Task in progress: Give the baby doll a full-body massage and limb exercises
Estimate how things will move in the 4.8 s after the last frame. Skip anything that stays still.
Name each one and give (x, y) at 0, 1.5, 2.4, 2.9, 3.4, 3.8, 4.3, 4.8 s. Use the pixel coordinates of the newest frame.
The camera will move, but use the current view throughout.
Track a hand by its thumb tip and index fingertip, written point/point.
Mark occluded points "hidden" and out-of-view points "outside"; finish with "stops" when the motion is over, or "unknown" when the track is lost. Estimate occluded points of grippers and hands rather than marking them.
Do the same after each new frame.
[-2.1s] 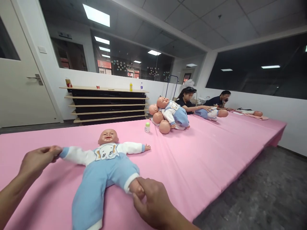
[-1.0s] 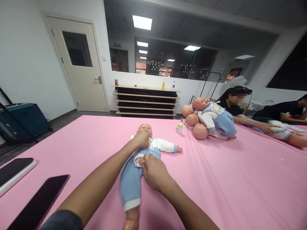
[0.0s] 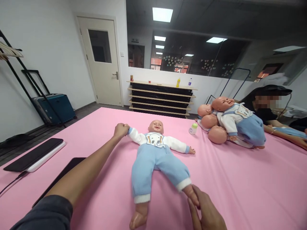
left hand: (130, 126)/(129, 130) (148, 124)/(145, 125) unknown
right hand: (192, 198)/(191, 185) (185, 178)/(181, 171) (194, 215)/(193, 216) (187, 216)/(188, 218) (182, 218)/(186, 219) (183, 225)/(187, 225) (202, 161)/(200, 159) (197, 151)/(198, 147)

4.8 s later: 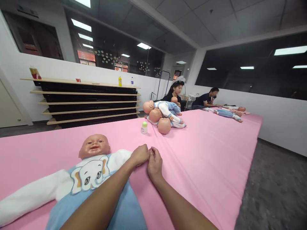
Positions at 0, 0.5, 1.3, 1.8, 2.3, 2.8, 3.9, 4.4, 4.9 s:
baby doll in blue and white elephant onesie: (94, 195) (93, 193) (92, 195) (93, 195) (92, 197) (92, 195) (87, 196) (96, 194) (98, 195)
left hand: (150, 150)/(147, 151) (149, 148)/(146, 150) (146, 149)/(145, 150) (147, 151)/(148, 152) (146, 150)/(147, 154) (148, 153)/(149, 157) (149, 151)/(149, 152) (149, 155)/(150, 143) (148, 154)/(144, 154)
right hand: (153, 153)/(152, 147) (134, 200)/(133, 206) (148, 150)/(145, 153) (150, 149)/(147, 155) (150, 149)/(147, 154) (151, 149)/(148, 156) (151, 149)/(147, 155) (151, 148)/(149, 156) (149, 149)/(147, 152)

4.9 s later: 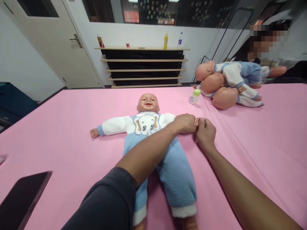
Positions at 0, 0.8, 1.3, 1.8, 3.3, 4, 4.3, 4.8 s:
left hand: (200, 125)/(193, 124) (195, 133)/(193, 131) (197, 131)/(192, 129) (199, 129)/(193, 129) (197, 127)/(192, 129) (202, 120)/(199, 126) (201, 115)/(197, 121) (200, 118)/(199, 122)
right hand: (203, 119)/(197, 122) (204, 119)/(198, 128) (208, 119)/(198, 126) (209, 119)/(198, 127) (205, 119)/(199, 128) (207, 119)/(197, 127) (205, 120)/(196, 126) (206, 119)/(199, 129)

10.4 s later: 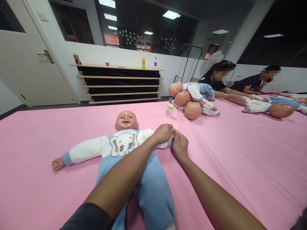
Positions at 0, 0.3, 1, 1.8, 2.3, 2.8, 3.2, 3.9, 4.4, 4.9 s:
left hand: (175, 129)/(173, 135) (173, 133)/(175, 131) (174, 130)/(175, 133) (173, 121)/(173, 128) (173, 122)/(174, 128) (171, 142)/(169, 140) stops

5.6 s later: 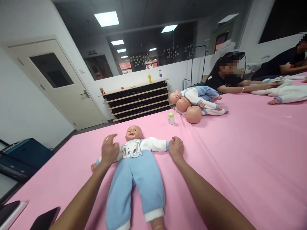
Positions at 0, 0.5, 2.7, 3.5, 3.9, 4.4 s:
left hand: (117, 142)/(119, 134) (100, 162)/(101, 156) (100, 156)/(100, 153) (97, 157)/(100, 153) stops
right hand: (174, 141)/(173, 138) (172, 140)/(174, 135) (97, 153)/(101, 157) stops

